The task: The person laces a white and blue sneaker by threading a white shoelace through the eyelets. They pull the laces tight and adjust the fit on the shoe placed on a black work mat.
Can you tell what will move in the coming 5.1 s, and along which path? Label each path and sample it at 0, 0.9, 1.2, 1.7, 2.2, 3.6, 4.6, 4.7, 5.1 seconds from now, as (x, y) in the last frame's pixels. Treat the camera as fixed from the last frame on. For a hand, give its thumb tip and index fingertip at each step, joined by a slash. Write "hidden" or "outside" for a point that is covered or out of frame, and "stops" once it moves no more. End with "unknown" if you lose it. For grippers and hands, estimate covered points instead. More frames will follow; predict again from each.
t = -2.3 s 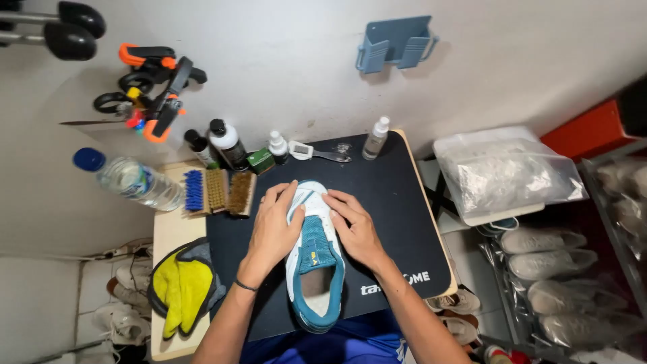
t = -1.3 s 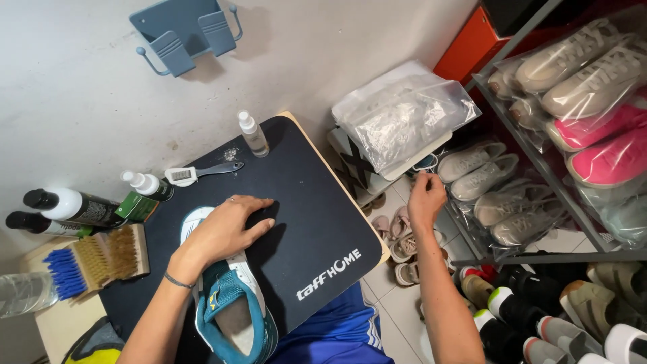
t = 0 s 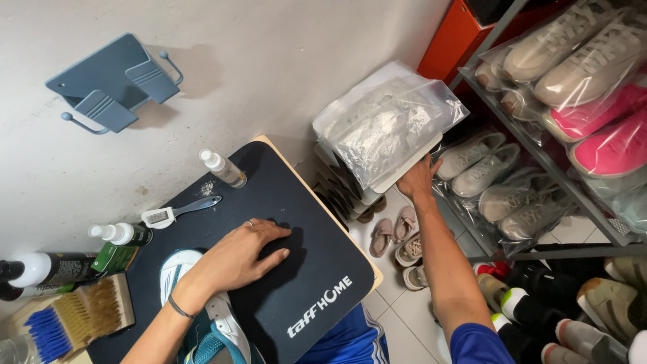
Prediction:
white shoelace: hidden (448, 172) (374, 191) (217, 247) (203, 268) (229, 229) (231, 221) (237, 220) (191, 252)
white shoelace: hidden (432, 179) (351, 212) (180, 280) (147, 286) (72, 319) (55, 345) (74, 334) (84, 337)
left hand: (287, 252)/(289, 235) (283, 264)/(285, 240) (272, 277)/(275, 239) (186, 269)/(196, 260) (144, 268)/(162, 260) (45, 311)/(79, 289) (44, 342)/(59, 306) (84, 332)/(88, 300) (107, 333)/(105, 330)
right hand: (397, 172)/(406, 157) (461, 170)/(458, 163) (397, 174)/(395, 162) (219, 230)/(209, 215) (193, 267)/(186, 263) (226, 195)/(225, 210) (230, 265)/(236, 254) (234, 265)/(240, 255) (208, 225)/(212, 222)

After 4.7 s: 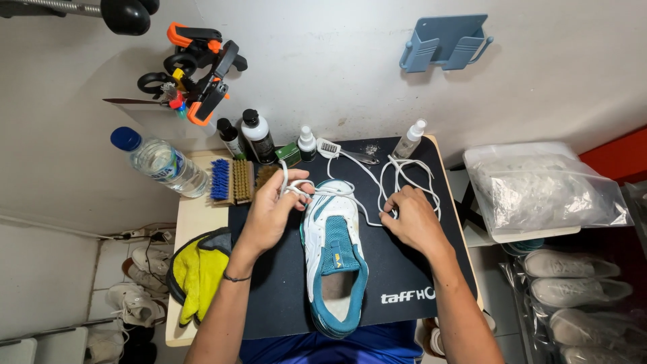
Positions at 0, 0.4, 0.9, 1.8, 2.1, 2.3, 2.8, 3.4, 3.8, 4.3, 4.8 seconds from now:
white shoelace: (407, 184) (405, 183) (393, 195) (383, 195) (386, 191) (380, 185) (371, 188) (374, 190) (378, 189) (381, 172) (388, 172)
white shoelace: (308, 189) (317, 195) (281, 247) stops
left hand: (296, 193)/(305, 174) (318, 203)/(304, 201) (387, 199)/(394, 154) (352, 174)/(353, 187) (327, 174)/(326, 191) (351, 179)/(346, 194) (346, 172)/(346, 188) (335, 161)/(338, 181) (339, 171)/(339, 188) (343, 167)/(349, 181) (349, 176)/(349, 195)
right hand: (382, 217)/(389, 212) (438, 171)/(440, 170) (400, 177)/(400, 171) (376, 178)/(368, 186) (410, 178)/(403, 170) (357, 185)/(346, 179) (372, 177)/(368, 148) (387, 176)/(395, 142) (384, 162)/(372, 179) (407, 146)/(395, 161) (435, 131)/(422, 140)

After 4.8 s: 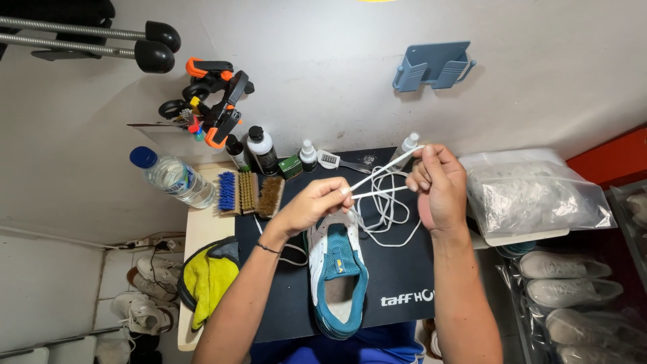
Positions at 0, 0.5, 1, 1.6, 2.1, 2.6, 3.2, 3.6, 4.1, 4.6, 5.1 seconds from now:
white shoelace: (386, 184) (374, 194) (379, 190) (376, 188) (369, 192) (375, 189) (365, 192) (368, 195) (363, 195) (356, 195) (362, 189)
left hand: (350, 188)/(351, 205) (348, 183)/(347, 201) (340, 181)/(341, 198) (347, 183)/(347, 199) (343, 180)/(345, 197) (343, 180)/(345, 196) (341, 179)/(345, 196) (339, 179)/(342, 195) (344, 181)/(351, 194) (346, 181)/(358, 191) (343, 183)/(360, 185)
right hand: (429, 147)/(417, 155) (376, 194)/(383, 190) (404, 186)/(412, 165) (393, 194)/(395, 162) (381, 202)/(379, 165) (409, 185)/(415, 168) (385, 184)/(387, 166) (399, 179)/(397, 176) (378, 185)/(380, 188) (353, 199)/(363, 182) (374, 180)/(376, 178)

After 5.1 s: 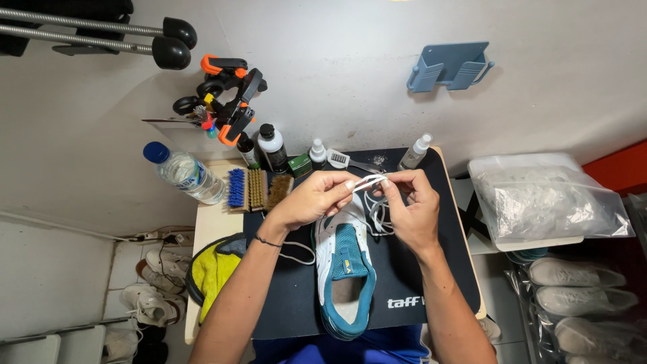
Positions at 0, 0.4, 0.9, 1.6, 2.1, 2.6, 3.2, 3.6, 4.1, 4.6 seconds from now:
white shoelace: (372, 189) (375, 192) (391, 180) (380, 189) (371, 184) (375, 170) (351, 149) (390, 141) (407, 87) (413, 81)
left hand: (353, 183)/(370, 186) (355, 188)/(354, 207) (324, 171)/(334, 187) (367, 179)/(369, 194) (366, 179)/(374, 171) (363, 147)/(376, 157) (303, 134)/(315, 134) (355, 147)/(348, 119) (384, 84)/(389, 96) (402, 69)/(402, 88)
right hand: (385, 181)/(386, 179) (388, 178)/(388, 173) (423, 174)/(416, 165) (385, 183)/(384, 172) (383, 178)/(382, 172) (357, 189)/(360, 178) (393, 162)/(380, 175) (398, 139)/(400, 150) (411, 81)/(416, 79) (420, 70)/(424, 71)

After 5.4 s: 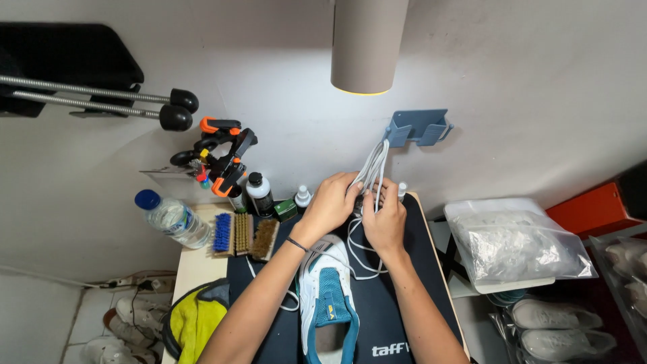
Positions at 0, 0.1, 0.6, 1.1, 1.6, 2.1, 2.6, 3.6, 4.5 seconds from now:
white and teal sneaker: (329, 305) (329, 305) (329, 305) (329, 305) (329, 305) (329, 305) (329, 305) (327, 301) (310, 301)
white shoelace: (361, 258) (361, 258) (322, 252) (356, 240) (361, 240) (373, 247) (369, 244) (373, 238) (366, 237)
left hand: (361, 183)/(364, 176) (353, 193)/(354, 181) (303, 246)/(305, 234) (305, 260)/(305, 244) (292, 269)/(293, 258) (294, 282)/(298, 264) (292, 289)/(295, 268) (331, 283)/(294, 252) (295, 289)/(310, 277)
right hand: (369, 191)/(378, 182) (364, 199)/(370, 191) (330, 244)/(330, 238) (373, 238)/(372, 236) (366, 257)/(359, 252) (356, 262)/(359, 261) (370, 255)/(366, 242) (356, 251)/(350, 238) (373, 242)/(372, 232)

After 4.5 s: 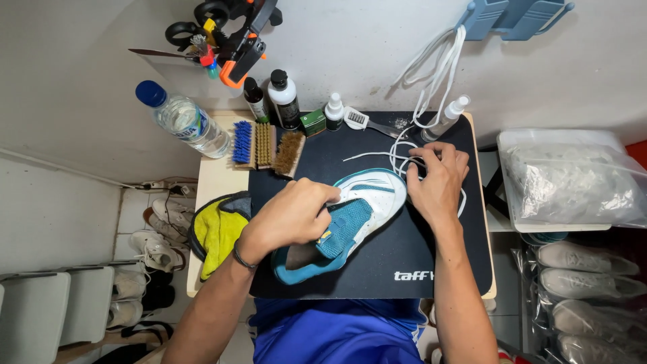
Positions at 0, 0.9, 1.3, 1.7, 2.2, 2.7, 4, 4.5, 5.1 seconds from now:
white and teal sneaker: (339, 224) (335, 219) (330, 220) (328, 221) (329, 221) (337, 219) (326, 232) stops
white shoelace: (406, 160) (412, 158) (421, 172) (422, 175) (423, 176) (425, 176) (415, 182) stops
left hand: (322, 210)/(339, 199) (350, 218)/(351, 213) (356, 207)/(352, 203) (357, 205)/(355, 204) (355, 202)/(353, 201) (339, 214)/(333, 217) (313, 198)/(330, 197) (342, 195)/(342, 193) (349, 193)/(342, 194)
right hand: (414, 167)/(414, 155) (381, 172)/(374, 171) (378, 190)/(370, 188) (373, 192)/(366, 189) (366, 198)/(362, 196) (360, 207)/(365, 196) (339, 212)/(337, 207) (341, 200)/(342, 204) (344, 200)/(346, 205)

